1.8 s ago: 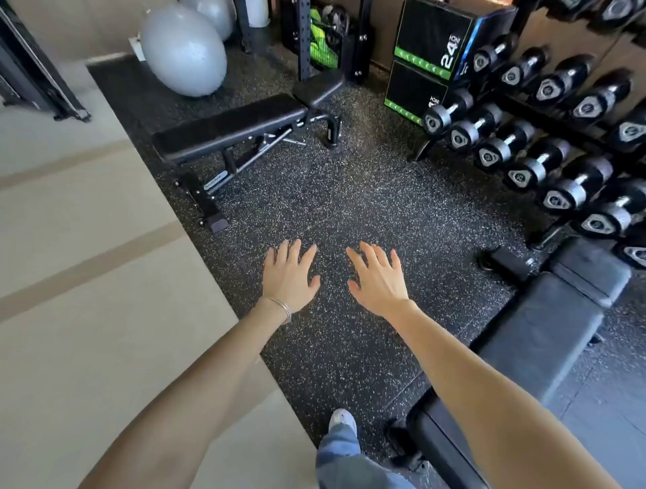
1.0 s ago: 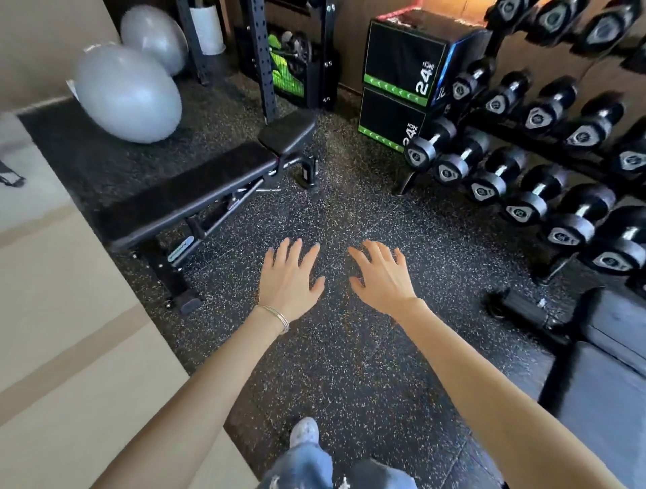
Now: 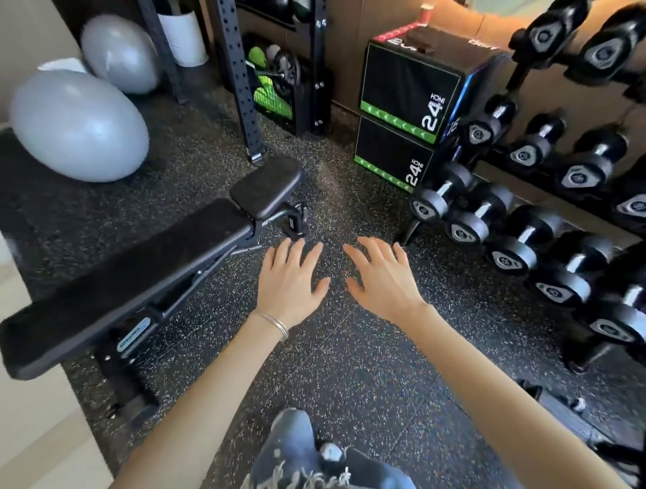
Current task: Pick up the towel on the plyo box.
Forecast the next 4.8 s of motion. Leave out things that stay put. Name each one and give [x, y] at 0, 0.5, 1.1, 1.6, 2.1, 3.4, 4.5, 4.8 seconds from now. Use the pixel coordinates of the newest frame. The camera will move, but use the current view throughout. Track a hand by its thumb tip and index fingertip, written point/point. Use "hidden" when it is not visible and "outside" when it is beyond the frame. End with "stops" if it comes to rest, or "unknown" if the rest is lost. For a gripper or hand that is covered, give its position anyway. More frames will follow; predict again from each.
left hand: [326, 276]/[315, 241] [335, 174]/[332, 153] [352, 129]/[348, 116] [383, 84]/[379, 74] [393, 53]/[391, 44] [413, 36]/[415, 31] [406, 42]/[411, 38] [397, 40]/[399, 36]
right hand: [348, 277]/[348, 242] [350, 174]/[354, 150] [363, 133]/[365, 117] [392, 93]/[394, 81] [403, 61]/[406, 51] [425, 40]/[428, 35] [416, 47]/[417, 42] [408, 43]/[407, 37]

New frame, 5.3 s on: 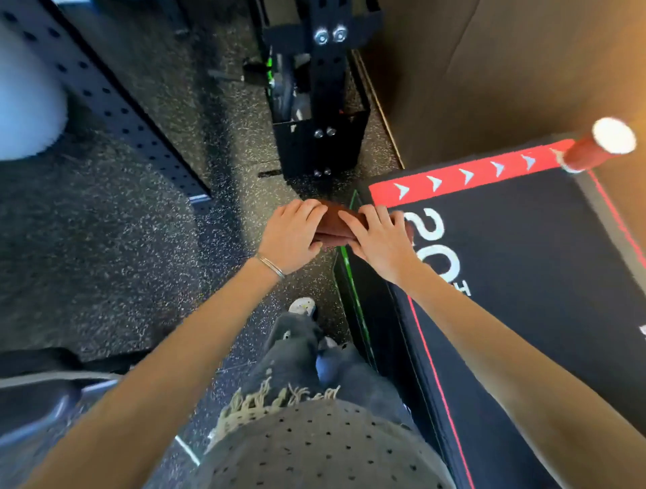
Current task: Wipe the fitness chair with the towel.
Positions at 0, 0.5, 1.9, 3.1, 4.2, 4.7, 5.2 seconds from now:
reddish-brown towel: [348, 226] [184, 280] outside outside [32, 364] [50, 339] [39, 353]
left hand: [319, 242]/[321, 207] [160, 323]/[133, 293] outside [51, 370]/[57, 411] [29, 408]/[30, 431] [21, 409]/[32, 434] [36, 411]/[31, 436]
right hand: [354, 241]/[349, 216] [197, 291]/[172, 272] outside outside [21, 346]/[34, 375] [39, 334]/[59, 346] [29, 353]/[46, 359]

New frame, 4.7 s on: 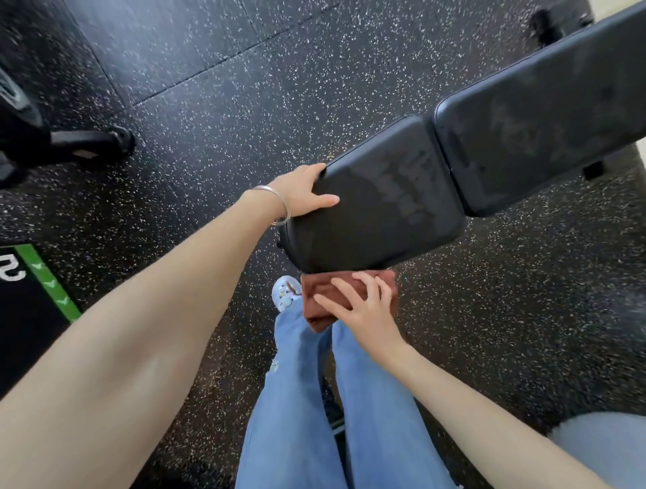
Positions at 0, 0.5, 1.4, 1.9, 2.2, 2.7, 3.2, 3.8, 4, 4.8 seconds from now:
reddish-brown towel: [346, 295] [354, 273] [333, 246] [318, 274] [305, 202] [343, 168] [369, 161] [382, 143] [389, 129] [431, 185]
left hand: [336, 197]/[322, 161] [320, 197]/[320, 160] [276, 229]/[275, 210] [245, 269]/[228, 233] [250, 275]/[236, 238] [278, 249]/[257, 213] [330, 224]/[287, 190] [344, 210]/[290, 190] [343, 207]/[289, 191] [364, 186]/[331, 161]
right hand: [358, 304]/[325, 292] [363, 273]/[332, 271] [350, 250]/[313, 240] [325, 290]/[298, 281] [292, 202]/[278, 196] [347, 170]/[320, 156] [385, 173]/[345, 149] [396, 143]/[357, 136] [407, 134]/[368, 125] [459, 195]/[424, 178]

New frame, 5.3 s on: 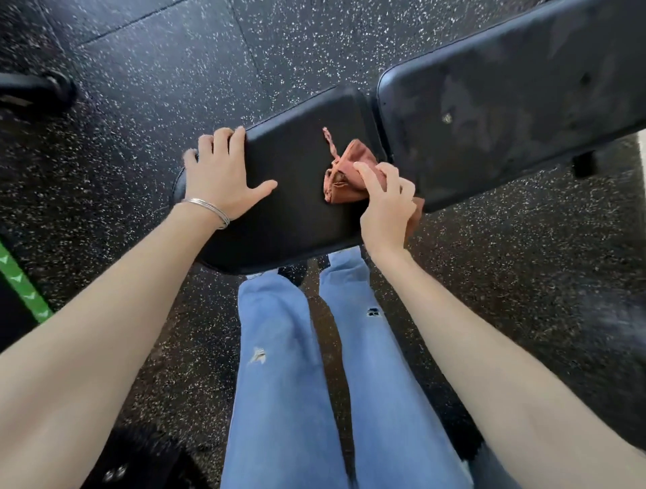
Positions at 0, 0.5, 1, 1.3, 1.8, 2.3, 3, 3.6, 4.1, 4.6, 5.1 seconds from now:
reddish-brown towel: [367, 184] [384, 209] [382, 205] [348, 218] [350, 188] [400, 107] [416, 120] [396, 93] [406, 90] [440, 185] [400, 78]
left hand: [271, 179]/[235, 127] [253, 181]/[238, 123] [255, 184]/[241, 122] [260, 181]/[239, 124] [278, 163]/[255, 114] [347, 135]/[325, 86] [357, 130]/[330, 85] [345, 125]/[327, 80] [348, 128]/[327, 83] [367, 126]/[354, 81] [367, 120]/[346, 78]
right hand: [383, 207]/[361, 165] [392, 235]/[395, 197] [394, 230]/[396, 193] [345, 216]/[341, 207] [361, 193]/[350, 160] [407, 108]/[384, 87] [420, 120]/[395, 116] [382, 88]/[367, 77] [399, 82]/[382, 70] [454, 193]/[422, 192] [392, 71]/[370, 61]

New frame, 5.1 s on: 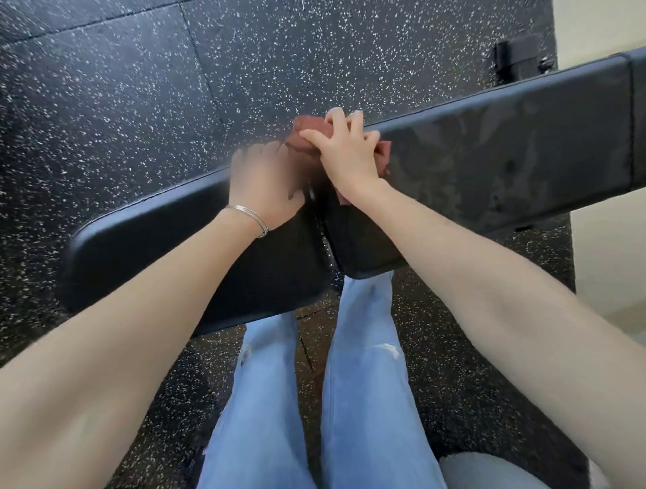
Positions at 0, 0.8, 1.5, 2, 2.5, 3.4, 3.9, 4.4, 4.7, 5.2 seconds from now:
reddish-brown towel: [335, 151] [414, 187] [446, 169] [466, 118] [433, 191] [463, 210] [479, 220] [565, 190] [519, 202] [509, 169]
left hand: [298, 190]/[280, 145] [347, 179]/[334, 129] [380, 158]/[366, 118] [390, 154]/[374, 113] [362, 173]/[361, 123] [355, 184]/[359, 141] [428, 163]/[433, 118] [475, 143]/[464, 87] [464, 145]/[458, 89] [449, 154]/[443, 97]
right hand: [327, 144]/[306, 130] [422, 189]/[396, 169] [454, 160]/[433, 145] [469, 108]/[450, 96] [431, 193]/[421, 172] unknown

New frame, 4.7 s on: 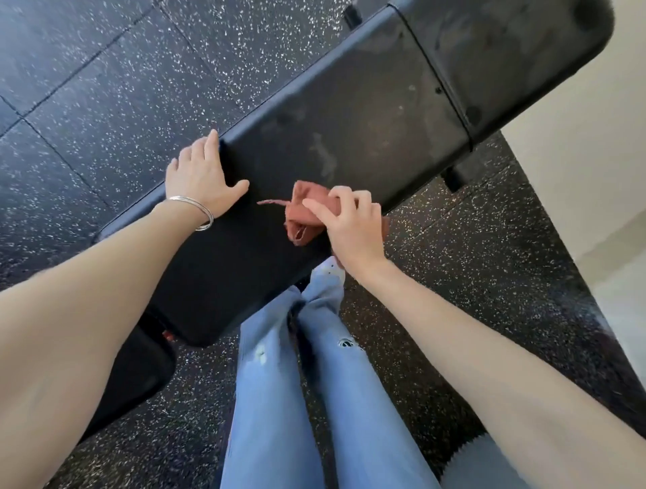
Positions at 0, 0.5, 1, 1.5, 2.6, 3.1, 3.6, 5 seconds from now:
reddish-brown towel: [328, 216] [300, 188] [275, 124] [319, 97] [303, 168] [304, 127] [369, 56] [445, 123]
left hand: [246, 179]/[210, 127] [231, 197]/[199, 141] [215, 196]/[188, 146] [234, 180]/[203, 137] [232, 197]/[207, 135] [252, 181]/[226, 119] [320, 122]/[286, 59] [368, 103]/[334, 41]
right hand: [334, 218]/[311, 201] [316, 195]/[284, 170] [288, 125]/[262, 99] [331, 98]/[309, 64] [321, 171]/[281, 158] [311, 115]/[280, 110] [379, 50]/[363, 19] [464, 132]/[444, 104]

